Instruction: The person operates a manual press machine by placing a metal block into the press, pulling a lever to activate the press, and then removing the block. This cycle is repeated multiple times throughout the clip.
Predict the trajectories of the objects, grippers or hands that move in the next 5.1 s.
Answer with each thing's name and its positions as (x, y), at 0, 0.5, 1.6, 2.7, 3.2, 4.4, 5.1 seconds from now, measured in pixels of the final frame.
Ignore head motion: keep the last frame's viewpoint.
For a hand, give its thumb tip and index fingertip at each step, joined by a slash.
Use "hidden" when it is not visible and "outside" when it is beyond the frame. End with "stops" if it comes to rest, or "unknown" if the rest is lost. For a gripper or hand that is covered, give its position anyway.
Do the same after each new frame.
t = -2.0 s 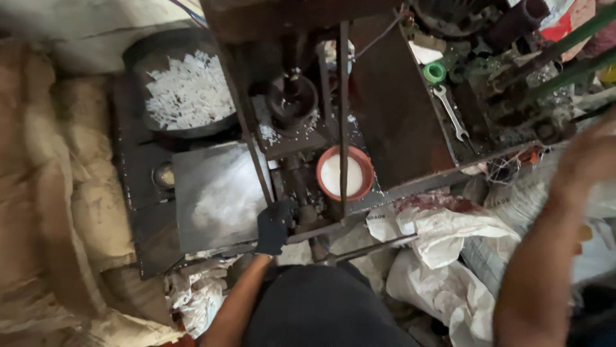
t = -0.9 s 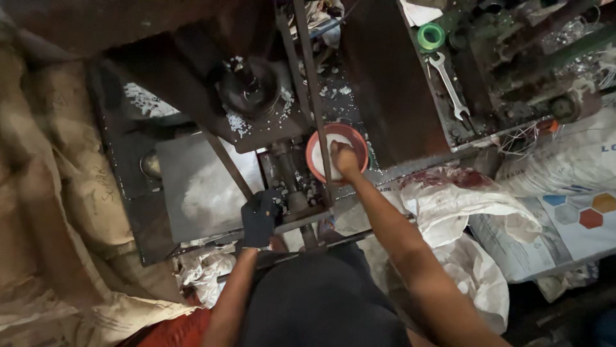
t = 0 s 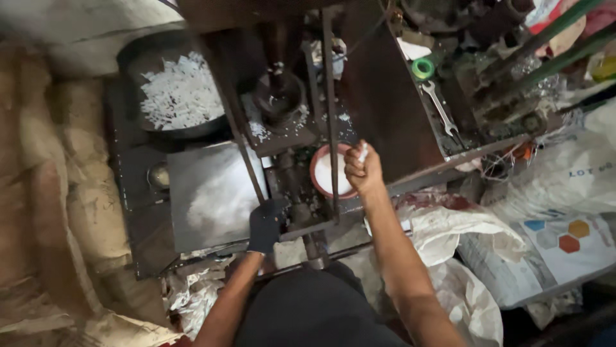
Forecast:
handful of white plastic granules: (363, 154) (319, 76) (275, 104) (275, 104) hidden hidden hidden
left hand: (277, 208)/(284, 204) (280, 204)/(285, 212) (283, 203)/(287, 206) (247, 285)/(242, 282) (262, 288)/(257, 286) (234, 241)/(236, 235) (273, 164)/(266, 149)
right hand: (362, 140)/(363, 149) (340, 49)/(326, 63) (370, 60)/(363, 89) (411, 217)/(408, 227) (426, 212)/(421, 226) (254, 250)/(252, 250) (307, 160)/(304, 159)

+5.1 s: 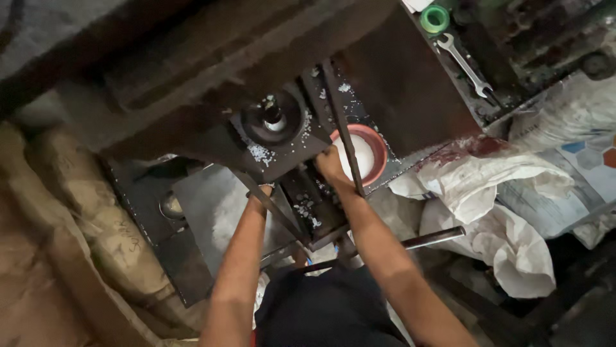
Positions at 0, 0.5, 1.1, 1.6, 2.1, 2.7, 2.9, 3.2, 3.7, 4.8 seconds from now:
metal mold block with pins: hidden (242, 199) (226, 222) (225, 221) (215, 232) (215, 232) (215, 232) (215, 232) (215, 232) (237, 235)
left hand: (280, 168)/(267, 153) (248, 213)/(225, 201) (239, 228)/(209, 223) (233, 232)/(210, 221) (231, 240)/(203, 233) (231, 284)/(226, 273) (249, 279)/(232, 259) (250, 231)/(240, 223) (269, 174)/(268, 169) (225, 224)/(236, 216)
right hand: (315, 153)/(311, 152) (306, 160)/(301, 155) (294, 161)/(299, 156) (346, 152)/(354, 149) (277, 245)/(277, 238) (234, 255)/(245, 214) (243, 263)/(250, 221) (285, 234)/(283, 226) (315, 206)/(318, 200) (313, 204)/(319, 203)

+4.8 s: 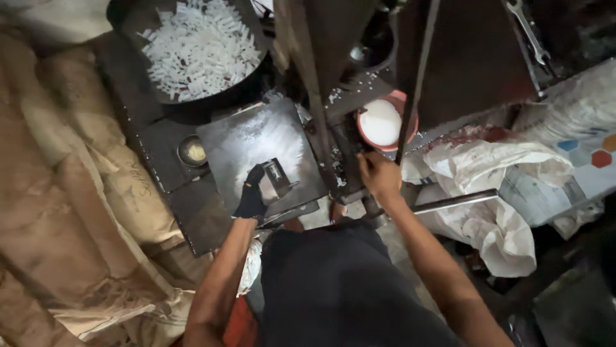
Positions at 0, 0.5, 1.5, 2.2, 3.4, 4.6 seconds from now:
metal mold block with pins: (273, 180) (285, 181) (269, 174) (273, 172) (271, 171) (264, 188)
left hand: (260, 168)/(268, 163) (295, 188)/(289, 156) (256, 156)/(250, 152) (256, 154)/(249, 156) (254, 156)/(248, 161) (280, 196)/(249, 183)
right hand: (359, 156)/(363, 156) (361, 157)/(366, 156) (278, 179)/(279, 180) (285, 176)/(286, 181) (290, 181)/(284, 178) (268, 176)/(254, 171)

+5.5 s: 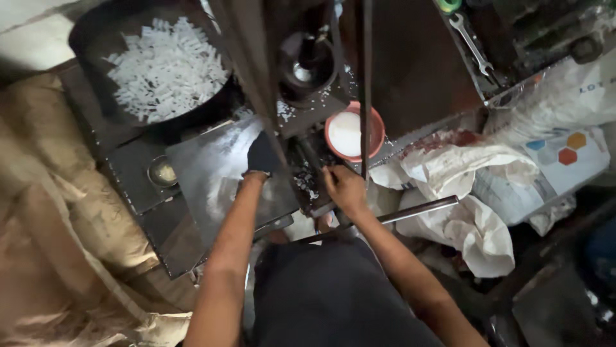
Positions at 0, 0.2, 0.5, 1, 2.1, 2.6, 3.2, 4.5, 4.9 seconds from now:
steel T-bar screw handle: (379, 220) (379, 220) (379, 220) (379, 220) (379, 220) (379, 220) (338, 232) (346, 231) (343, 238)
metal mold block with pins: (227, 193) (227, 193) (227, 193) (222, 191) (262, 127) hidden hidden hidden (277, 143)
flat metal mold half: hidden hidden (265, 181) (253, 188) (276, 119) hidden hidden hidden hidden
left hand: (277, 138)/(271, 130) (276, 142)/(271, 138) (268, 190)/(257, 183) (215, 207)/(207, 198) (273, 138)/(251, 120) (280, 133)/(269, 118) (244, 184)/(249, 178) (298, 214)/(285, 194) (297, 187)/(306, 186)
right hand: (325, 169)/(328, 167) (321, 172)/(325, 171) (305, 200)/(303, 196) (245, 201)/(258, 173) (329, 166)/(332, 163) (329, 171)/(331, 167) (367, 218)/(368, 213) (437, 162)/(437, 163) outside

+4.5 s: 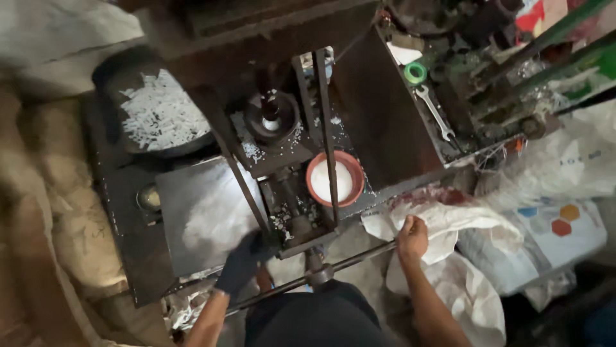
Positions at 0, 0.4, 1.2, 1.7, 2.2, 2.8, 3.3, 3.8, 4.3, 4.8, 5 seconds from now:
steel T-bar screw handle: (320, 276) (315, 282) (315, 282) (315, 282) (315, 282) (315, 282) (315, 282) (316, 279) (321, 280) (307, 280) (322, 288)
thin press control lever: hidden (563, 122) hidden hidden (567, 126) (572, 139) (587, 127) hidden hidden hidden hidden
left hand: (269, 251)/(260, 231) (269, 224)/(278, 224) (270, 220)/(276, 221) (271, 221)/(277, 221) (270, 221)/(275, 222) (269, 224)/(272, 223) (272, 236)/(269, 229) (253, 306)/(246, 306) (264, 301)/(257, 303) (261, 284)/(264, 287) (230, 258)/(230, 249)
right hand: (413, 215)/(415, 217) outside/(600, 62) (563, 49)/(558, 56) (563, 46)/(557, 50) (594, 90)/(585, 92) (593, 129)/(585, 137) (549, 181)/(564, 170) (413, 231)/(409, 242) (427, 232)/(419, 246) (218, 341)/(215, 335) (223, 310)/(233, 307)

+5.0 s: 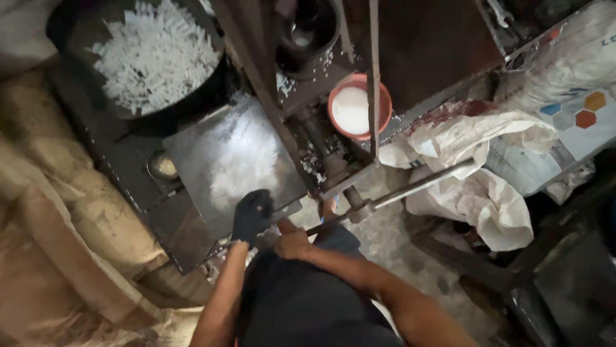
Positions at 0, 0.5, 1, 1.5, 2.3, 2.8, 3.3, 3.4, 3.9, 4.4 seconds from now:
metal mold block with pins: hidden hidden hidden (251, 146) (226, 178) (226, 178) (226, 178) (226, 178) (223, 177) (236, 184)
flat metal mold half: hidden hidden hidden (262, 155) (247, 189) (259, 179) hidden hidden hidden hidden
left hand: (271, 202)/(268, 193) (283, 163)/(277, 155) (281, 127)/(268, 116) (255, 162)/(232, 146) (236, 233)/(231, 222) (267, 184)/(251, 173) (279, 122)/(276, 119) (279, 123)/(275, 124) (240, 195)/(218, 162) (228, 179)/(227, 167)
right hand: (273, 251)/(280, 246) (333, 122)/(332, 133) (323, 95)/(319, 96) (338, 136)/(333, 131) (241, 208)/(253, 163) (300, 192)/(298, 185) (335, 148)/(337, 143) stops

